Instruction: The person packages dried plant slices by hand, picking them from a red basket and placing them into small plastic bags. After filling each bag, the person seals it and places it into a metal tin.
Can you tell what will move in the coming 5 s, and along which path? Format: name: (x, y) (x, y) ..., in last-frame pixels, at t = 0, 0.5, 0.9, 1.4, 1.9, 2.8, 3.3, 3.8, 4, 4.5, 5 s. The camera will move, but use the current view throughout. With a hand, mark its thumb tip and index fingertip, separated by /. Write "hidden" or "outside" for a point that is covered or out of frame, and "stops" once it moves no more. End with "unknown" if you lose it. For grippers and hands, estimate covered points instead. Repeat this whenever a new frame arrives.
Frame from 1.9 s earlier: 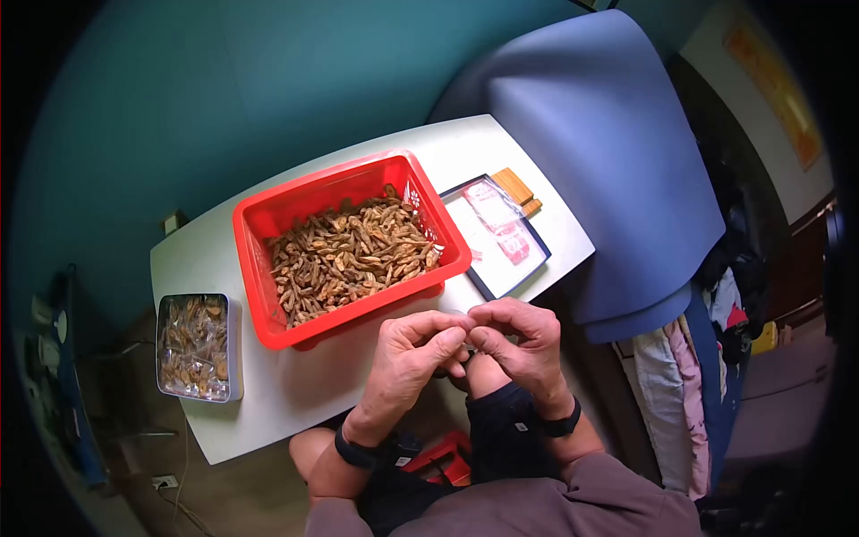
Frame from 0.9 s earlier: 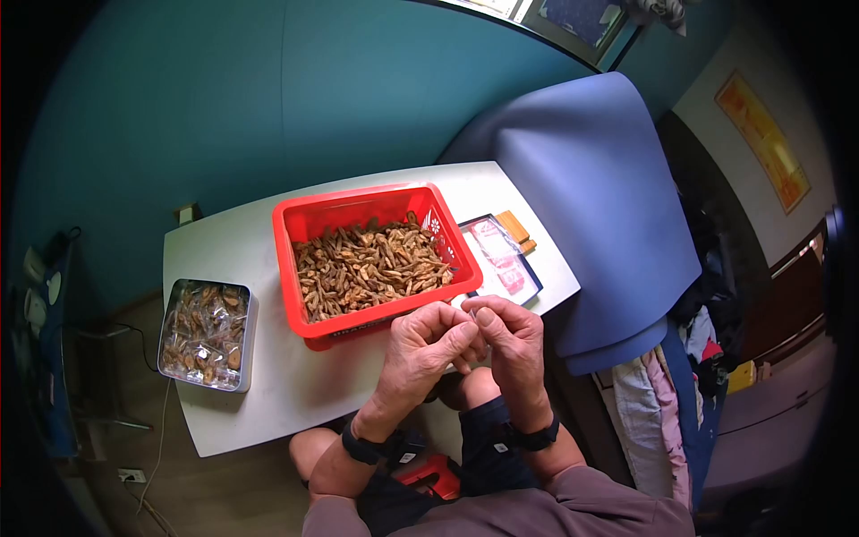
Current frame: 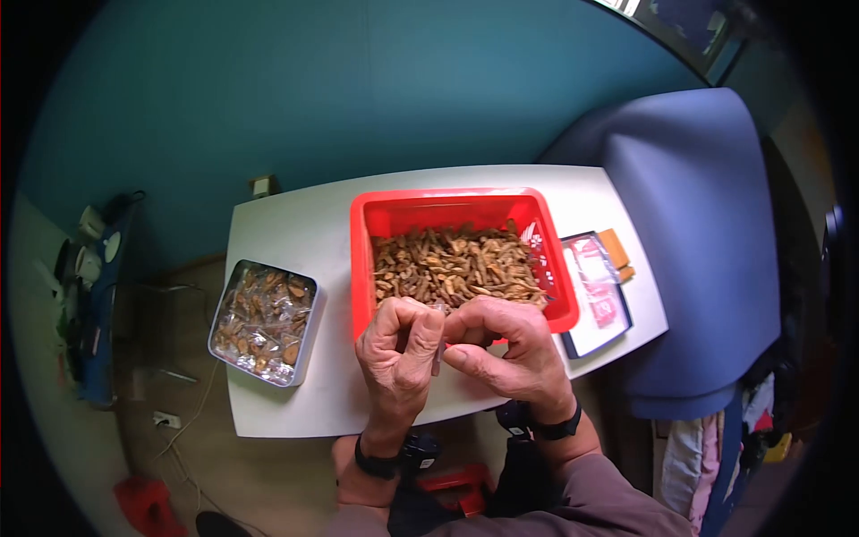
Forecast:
small clear plastic bag: (439, 344) (464, 313) (459, 315) (457, 306) (455, 306) (455, 313) (461, 317) (469, 322) (469, 323) (462, 328) (468, 322)
left hand: (430, 311)/(424, 332) (457, 319)/(451, 308) (455, 320)/(429, 289) (461, 316)/(429, 281) (452, 314)/(427, 283) (450, 316)/(423, 279) (460, 323)/(423, 282) (463, 330)/(441, 284) (467, 330)/(438, 283) (454, 336)/(433, 295) (468, 325)/(434, 274)
right hand: (443, 354)/(447, 334) (467, 330)/(469, 306) (462, 316)/(460, 288) (468, 329)/(466, 308) (465, 332)/(461, 306) (465, 327)/(460, 310) (469, 327)/(468, 315) (477, 330)/(479, 326) (480, 327)/(480, 325) (472, 329)/(478, 326) (472, 325)/(477, 320)

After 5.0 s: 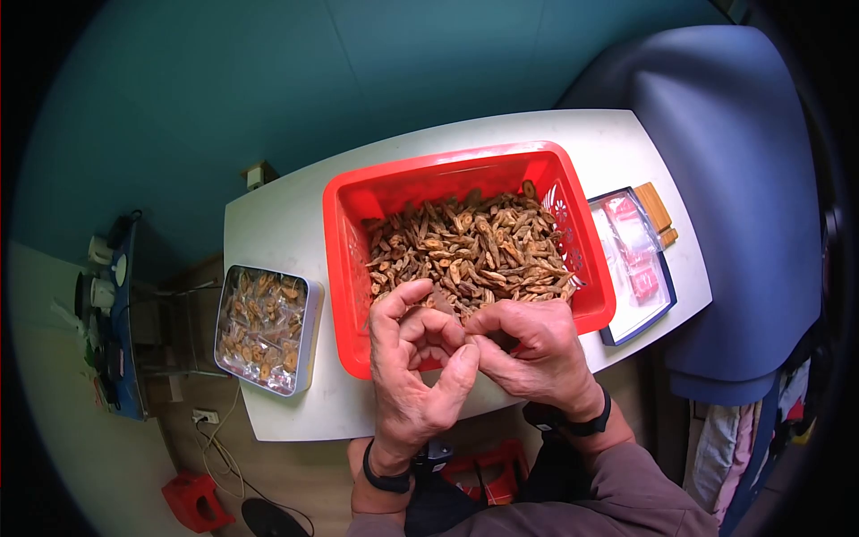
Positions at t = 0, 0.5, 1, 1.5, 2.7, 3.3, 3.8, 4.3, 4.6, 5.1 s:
small clear plastic bag: (464, 338) (462, 337) (458, 335) (475, 340) (464, 360) (464, 377) (453, 371) (454, 373) (451, 368) (451, 350)
left hand: (464, 342)/(416, 280) (457, 338)/(418, 292) (445, 342)/(436, 301) (471, 354)/(475, 290) (485, 377)/(475, 339) (482, 407)/(473, 357) (478, 402)/(464, 355) (468, 385)/(464, 359) (457, 385)/(461, 345) (452, 363)/(452, 323)
right hand: (470, 340)/(477, 334) (471, 341)/(480, 337) (483, 327)/(490, 323) (487, 333)/(489, 333) (495, 369)/(462, 358) (482, 387)/(469, 379) (471, 383)/(456, 373) (493, 407)/(461, 391) (461, 404)/(451, 381) (466, 373)/(444, 362)

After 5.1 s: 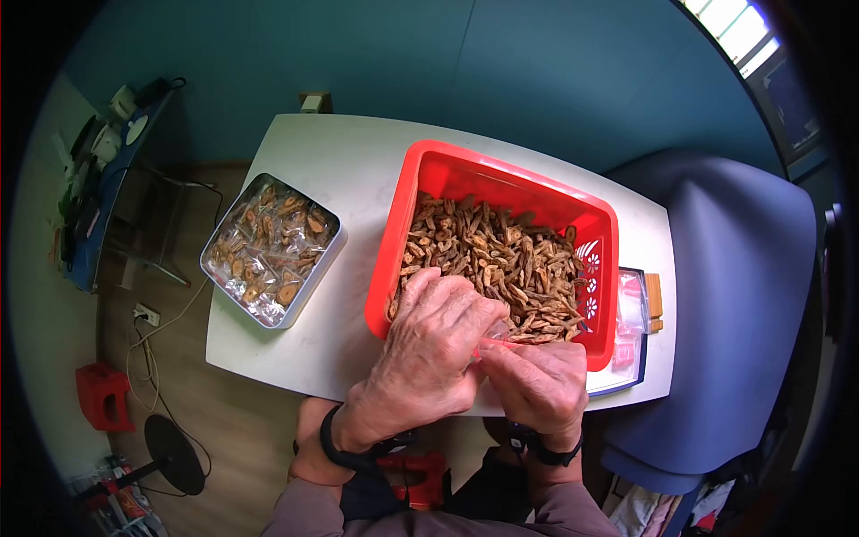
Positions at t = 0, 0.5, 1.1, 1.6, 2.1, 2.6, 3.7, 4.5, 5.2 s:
small clear plastic bag: (489, 340) (494, 350) (488, 355) (488, 368) (499, 371) (505, 378) (513, 377) (515, 378) (504, 385)
left hand: (478, 354)/(503, 316) (474, 353)/(499, 343) (483, 359)/(498, 345) (487, 363)/(495, 356) (490, 366)/(500, 358) (508, 379)/(506, 356) (508, 344)/(512, 332) (514, 408)/(546, 335) (505, 404)/(509, 359)
right hand: (490, 366)/(485, 348) (486, 368)/(491, 365) (496, 378)/(488, 373) (490, 381)/(496, 370) (501, 363)/(522, 336) (522, 358)/(525, 342) (530, 369)/(545, 367) (519, 364)/(534, 350) (503, 383)/(519, 363)

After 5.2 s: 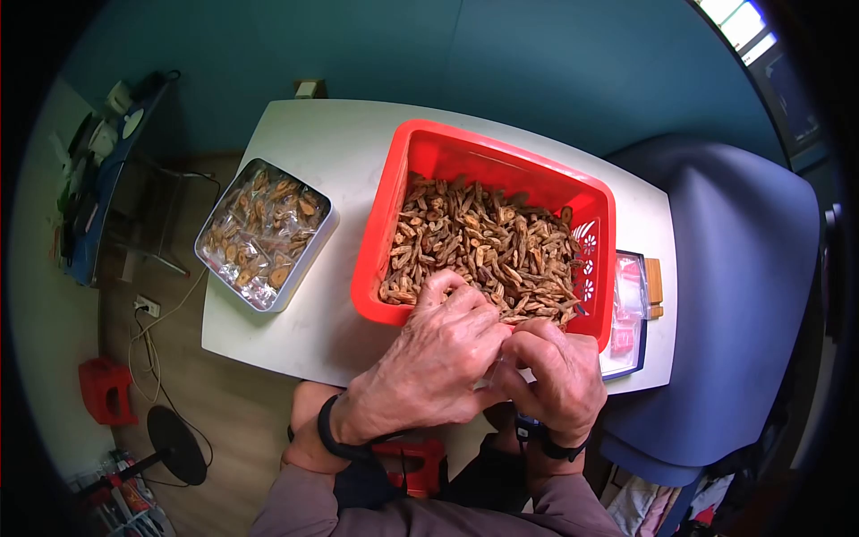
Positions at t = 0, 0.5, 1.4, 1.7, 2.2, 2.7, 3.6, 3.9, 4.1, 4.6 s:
small clear plastic bag: (494, 368) (497, 367) (480, 365) (482, 375) (445, 354) (385, 265) (335, 240) (352, 246) (392, 264) (421, 273)
dried plant slice: hidden hidden hidden hidden hidden hidden hidden (477, 234) (486, 226) (502, 247)
left hand: (495, 388)/(499, 341) (502, 377)/(502, 352) (496, 391)/(487, 362) (495, 408)/(486, 369) (483, 392)/(469, 354) (463, 291)/(417, 262) (398, 238)/(362, 230) (416, 247)/(375, 237) (446, 271)/(406, 250) (473, 285)/(438, 265)
right hand: (493, 365)/(508, 344) (496, 370)/(515, 309) (482, 392)/(478, 368) (480, 401)/(477, 377) (472, 386)/(464, 371) (543, 320)/(537, 299) (478, 253)/(468, 241) (474, 252)/(485, 238) (492, 242)/(485, 232) (529, 239)/(508, 239)

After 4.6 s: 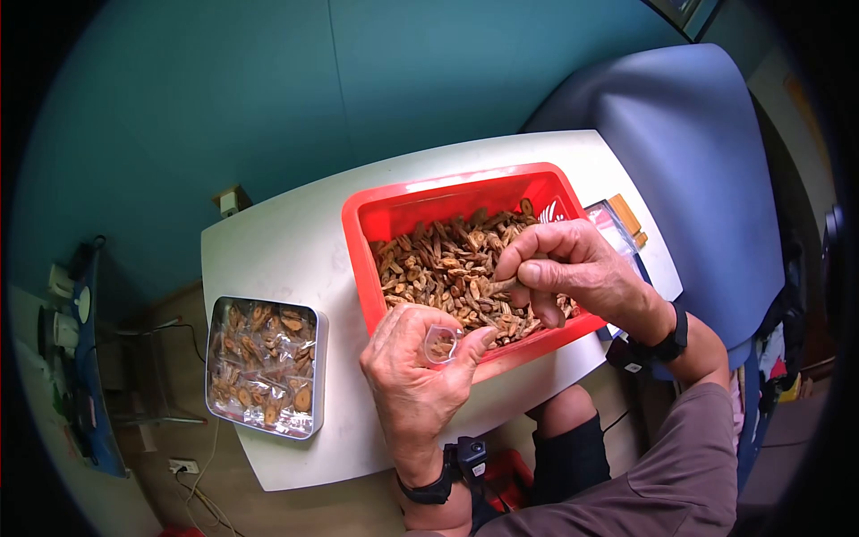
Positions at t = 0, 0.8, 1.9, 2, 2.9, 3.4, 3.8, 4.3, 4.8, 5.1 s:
small clear plastic bag: (440, 344) (449, 345) (443, 342) (441, 342) (391, 356) (393, 354) (402, 353) (428, 353) (430, 351) (421, 352)
dried plant slice: (501, 286) (465, 333) hidden hidden (399, 356) (401, 355) (406, 357) (428, 353) (431, 352) (424, 353)
long pale dried plant slice: hidden hidden hidden hidden hidden hidden hidden (500, 297) (511, 276) (523, 241)
left hand: (489, 329)/(451, 329) (497, 331)/(453, 334) (467, 335)/(445, 338) (467, 331)/(444, 337) (446, 314)/(411, 338) (447, 314)/(411, 338) (453, 317)/(417, 339) (468, 327)/(437, 342) (474, 327)/(444, 339) (467, 323)/(435, 338)
right hand: (522, 268)/(501, 274) (492, 339)/(486, 315) (485, 360)/(445, 350) (486, 367)/(441, 346) (533, 327)/(494, 337) (540, 307)/(505, 298) (509, 317)/(505, 308) (529, 297)/(528, 291) (541, 276)/(545, 278) (532, 261)/(523, 248)

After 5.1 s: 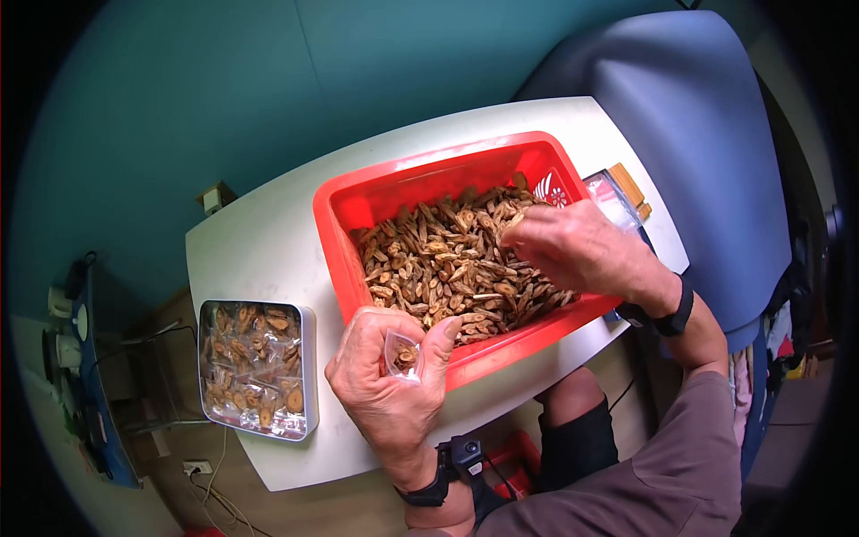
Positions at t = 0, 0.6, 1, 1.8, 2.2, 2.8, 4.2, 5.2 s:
small clear plastic bag: (403, 356) (374, 370) (365, 369) (386, 362) (444, 354) (452, 354) (360, 363) (451, 351)
dried plant slice: (405, 357) (383, 366) (374, 363) (389, 362) hidden hidden (356, 366) hidden
small dried plant slice: hidden hidden hidden hidden (506, 270) (449, 350) (370, 365) hidden
left hand: (453, 320)/(417, 340) (439, 322)/(398, 346) (426, 316)/(387, 343) (438, 318)/(403, 343) (478, 328)/(443, 344) (483, 336)/(451, 342) (412, 312)/(382, 345) (473, 330)/(450, 338)
right hand: (526, 242)/(516, 229) (521, 297)/(509, 291) (486, 329)/(457, 327) (495, 294)/(474, 286) (513, 258)/(505, 261) (475, 364)/(466, 345) (468, 331)/(450, 331) (475, 344)/(483, 328)

